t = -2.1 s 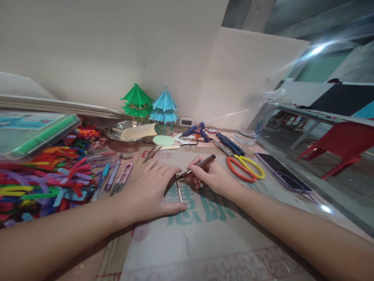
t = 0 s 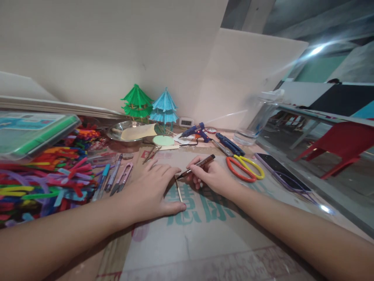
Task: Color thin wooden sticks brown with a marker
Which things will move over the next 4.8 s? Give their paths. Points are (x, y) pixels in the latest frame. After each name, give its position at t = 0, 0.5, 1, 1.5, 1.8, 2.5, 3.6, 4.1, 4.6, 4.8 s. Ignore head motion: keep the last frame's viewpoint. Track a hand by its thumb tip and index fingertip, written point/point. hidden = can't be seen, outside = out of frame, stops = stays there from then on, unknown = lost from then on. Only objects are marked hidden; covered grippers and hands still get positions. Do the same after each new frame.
brown marker: (196, 166) (197, 168) (197, 170) (202, 160) (202, 159) (204, 161) (202, 163) stops
left hand: (184, 208)/(180, 177) (184, 207)/(179, 177) (184, 207)/(180, 177) (183, 213)/(186, 176) (187, 212)/(185, 192) (186, 209)/(184, 194) (186, 208)/(182, 196) stops
right hand: (185, 167)/(189, 170) (186, 170)/(190, 172) (185, 171)/(191, 173) (191, 158)/(195, 161) (192, 157)/(194, 160) (192, 160)/(197, 164) (190, 164)/(194, 167) stops

